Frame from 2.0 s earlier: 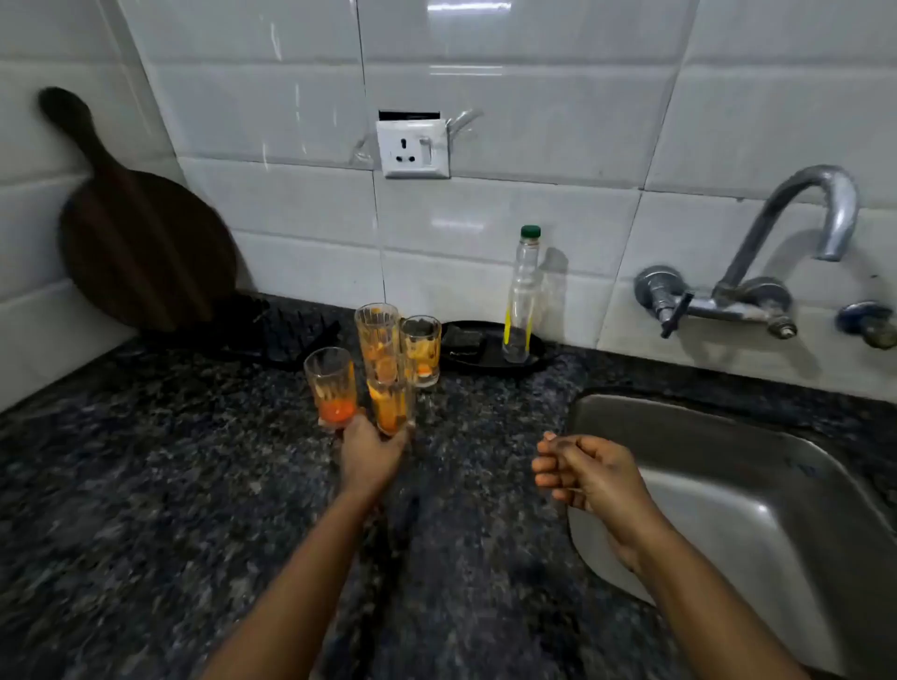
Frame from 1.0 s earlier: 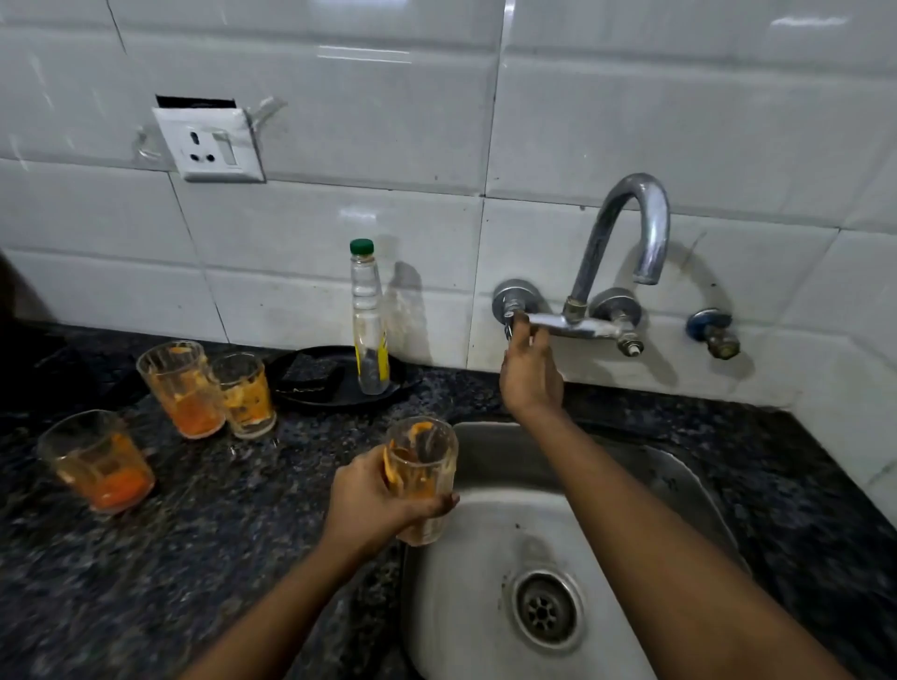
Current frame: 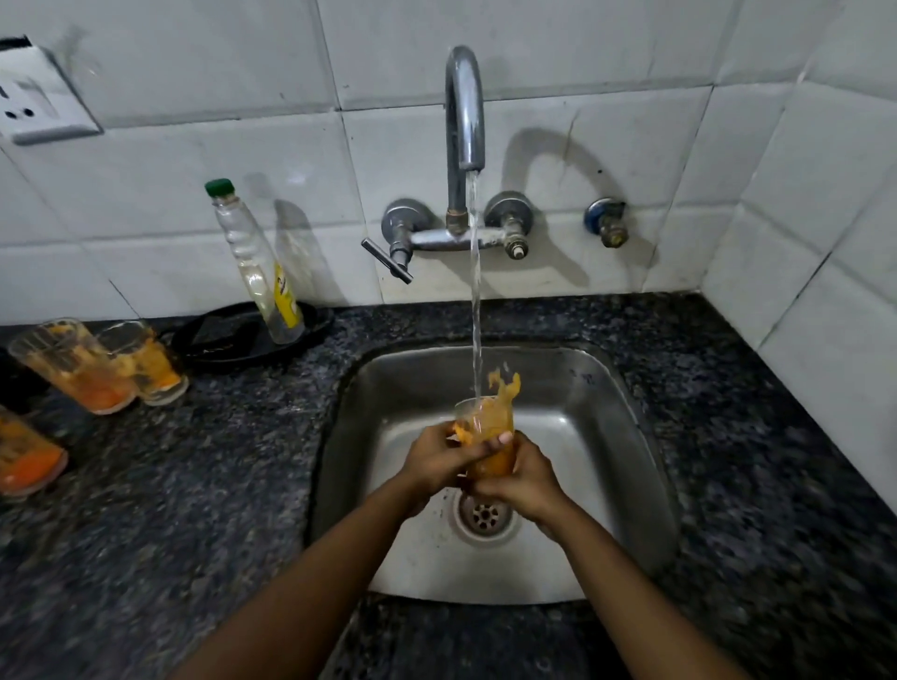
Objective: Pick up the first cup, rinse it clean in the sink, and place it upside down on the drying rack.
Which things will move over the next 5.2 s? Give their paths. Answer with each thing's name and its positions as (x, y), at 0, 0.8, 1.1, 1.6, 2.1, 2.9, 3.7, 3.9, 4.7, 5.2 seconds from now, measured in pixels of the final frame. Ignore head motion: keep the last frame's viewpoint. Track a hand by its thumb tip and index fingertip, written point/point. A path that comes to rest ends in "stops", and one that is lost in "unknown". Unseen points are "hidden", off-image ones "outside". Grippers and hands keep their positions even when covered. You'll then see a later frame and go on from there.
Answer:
clear drinking glass: (485, 436) (494, 452) (473, 463) (479, 448) (478, 427) (478, 351) (495, 362) (511, 369) (497, 346) (497, 330)
left hand: (506, 438)/(491, 433) (481, 386)/(477, 423) (487, 385)/(490, 421) (491, 383)/(493, 417) (483, 363)/(479, 398) (467, 364)/(470, 354) (481, 346)/(497, 358) (454, 368)/(479, 378) (504, 358)/(521, 341) (487, 270)/(487, 290)
right hand: (464, 490)/(483, 444) (475, 468)/(470, 438) (473, 487)/(485, 407) (472, 490)/(490, 402) (455, 461)/(486, 418) (480, 370)/(469, 324) (521, 362)/(510, 331) (535, 382)/(516, 340) (496, 367)/(483, 304) (488, 330)/(512, 298)

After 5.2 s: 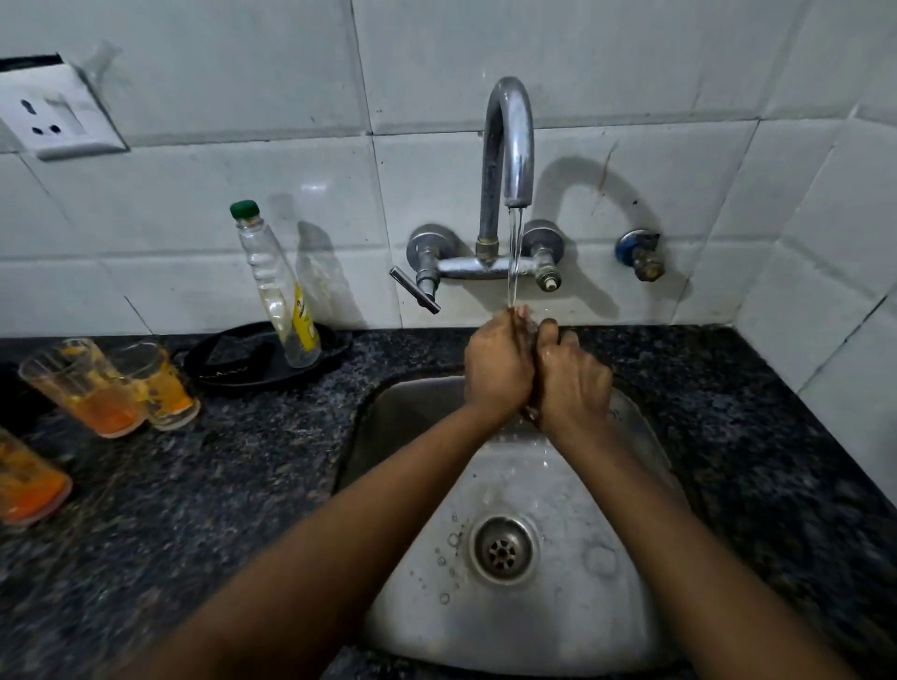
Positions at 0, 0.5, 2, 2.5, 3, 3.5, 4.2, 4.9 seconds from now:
clear drinking glass: (530, 367) (516, 386) (511, 393) (511, 397) (495, 385) (492, 378) (518, 388) (534, 381)
left hand: (522, 305)/(519, 325) (515, 328)/(517, 363) (522, 330)/(513, 371) (480, 307)/(495, 346) (448, 313)/(480, 321) (475, 377)/(517, 384) (498, 343)/(501, 341) (534, 316)/(533, 352)
right hand: (518, 366)/(544, 333) (503, 432)/(525, 393) (488, 433)/(498, 418) (492, 432)/(494, 396) (485, 427)/(503, 364) (462, 365)/(476, 322) (524, 380)/(496, 391) (503, 412)/(554, 377)

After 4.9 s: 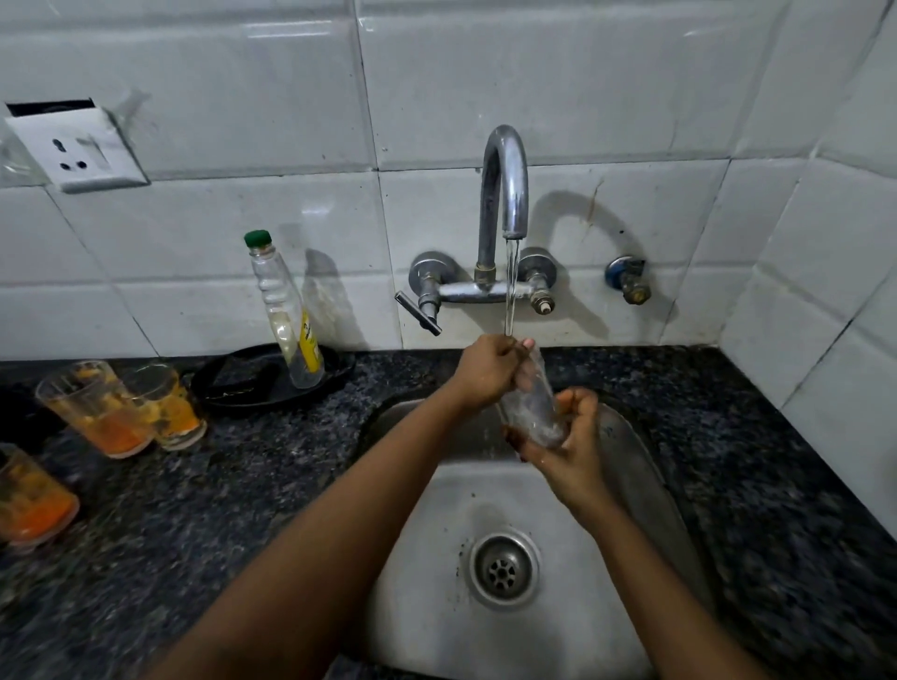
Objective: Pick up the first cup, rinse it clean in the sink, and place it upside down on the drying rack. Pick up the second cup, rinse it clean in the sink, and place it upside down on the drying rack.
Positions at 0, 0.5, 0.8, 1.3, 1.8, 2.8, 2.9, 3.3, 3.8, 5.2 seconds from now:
clear drinking glass: (531, 400) (516, 382) (519, 393) (504, 377) (490, 375) (386, 434) (334, 409) outside outside outside
left hand: (530, 338)/(530, 371) (523, 321)/(516, 366) (526, 326)/(509, 362) (453, 305)/(479, 344) (423, 303)/(413, 313) (267, 511)/(250, 556) (183, 525)/(164, 572) outside outside (20, 520)/outside
right hand: (503, 429)/(550, 396) (506, 407)/(531, 349) (493, 423)/(499, 398) (477, 427)/(501, 384) (480, 398)/(509, 365) (354, 449)/(359, 381) (303, 432)/(307, 359) outside outside (103, 411)/(103, 402)

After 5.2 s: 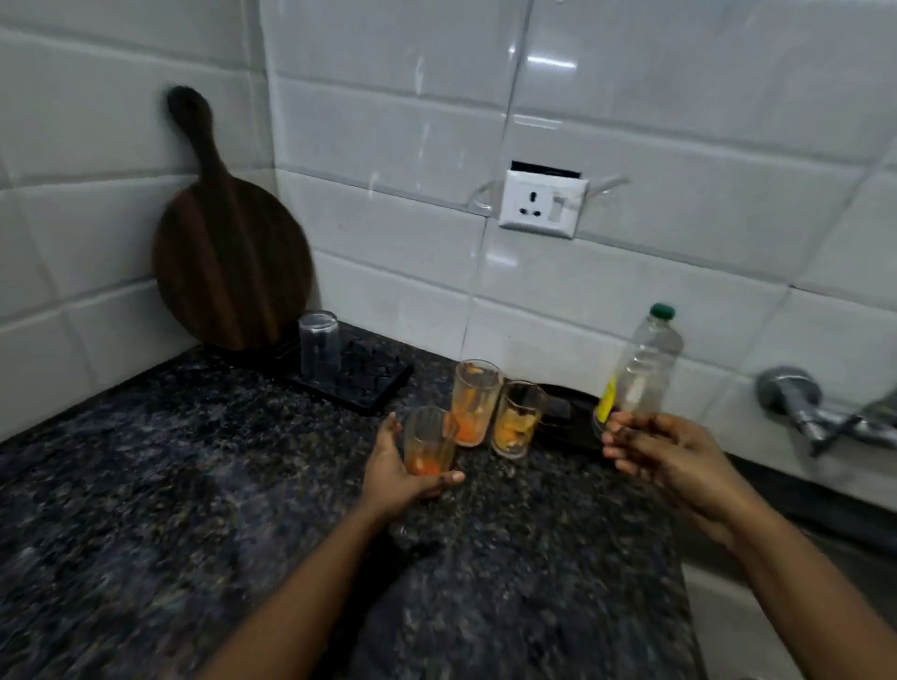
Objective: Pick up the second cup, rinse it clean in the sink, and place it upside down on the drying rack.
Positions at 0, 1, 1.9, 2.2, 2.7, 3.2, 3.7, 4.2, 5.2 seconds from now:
wide clear drinking glass: (428, 446) (756, 579) (895, 671) (894, 633) outside outside outside outside outside
left hand: (457, 480)/(397, 419) (831, 632)/(769, 550) outside outside (888, 603)/outside outside outside outside outside
right hand: (615, 432)/(607, 423) (816, 445)/(828, 404) outside outside outside outside outside outside outside

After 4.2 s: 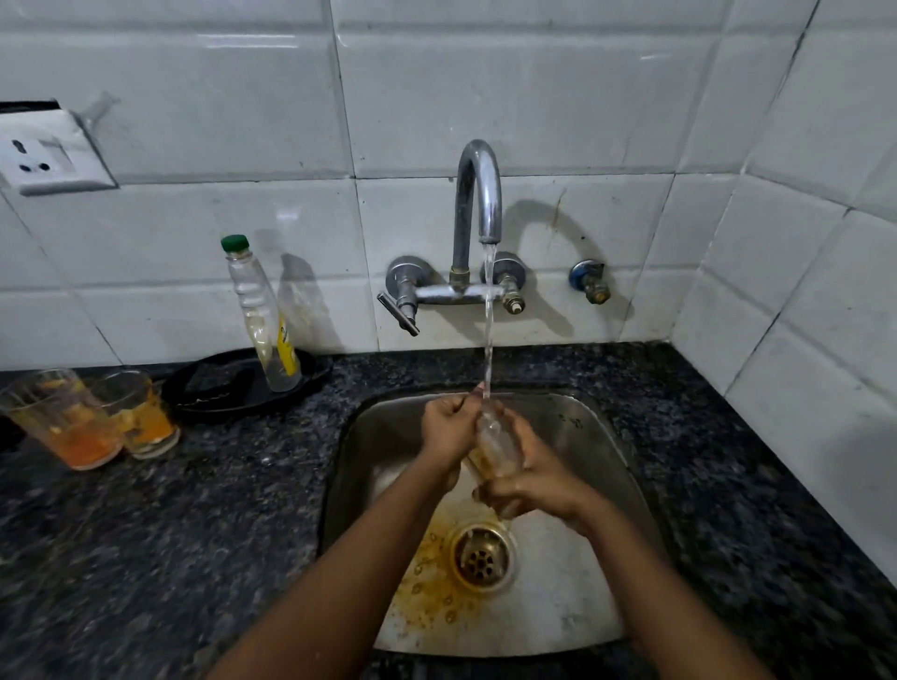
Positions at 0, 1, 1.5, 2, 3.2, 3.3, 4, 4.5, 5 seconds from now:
wide clear drinking glass: (493, 444) (509, 461) (501, 456) (505, 463) (499, 436) (500, 435) (476, 423) (482, 430) (496, 429)
left hand: (482, 388)/(485, 416) (504, 396)/(501, 430) (483, 392)/(489, 419) (483, 402)/(494, 428) (392, 361)/(435, 392) (385, 368)/(429, 399) (429, 419)/(473, 450) (487, 412)/(481, 419) (480, 407)/(488, 430)
right hand: (479, 492)/(488, 411) (488, 476)/(476, 478) (484, 475)/(486, 463) (491, 483)/(496, 454) (466, 483)/(503, 422) (463, 477)/(500, 419) (471, 437)/(488, 386) (506, 425)/(470, 442) (521, 411)/(490, 427)

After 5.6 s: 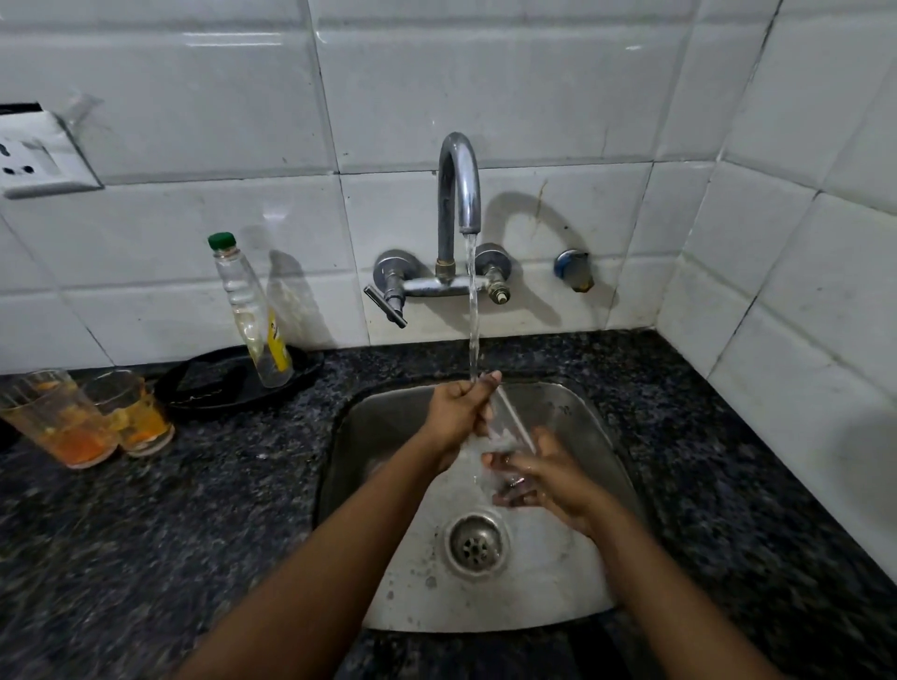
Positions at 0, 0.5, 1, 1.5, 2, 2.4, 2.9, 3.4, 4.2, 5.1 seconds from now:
wide clear drinking glass: (505, 437) (485, 437) (485, 437) (462, 396) (448, 406) (495, 410) (466, 391) (455, 453) outside outside
left hand: (498, 375)/(492, 405) (479, 370)/(472, 399) (456, 351)/(479, 386) (411, 372)/(442, 391) (411, 426)/(447, 445) (396, 381)/(413, 388) (393, 297)/(385, 301) (380, 455)/(359, 454) outside outside
right hand: (479, 462)/(495, 432) (464, 460)/(471, 446) (464, 476)/(494, 441) (456, 442)/(475, 391) (439, 403)/(459, 353) (520, 395)/(488, 408) (479, 350)/(477, 361) (428, 477)/(452, 407) outside outside

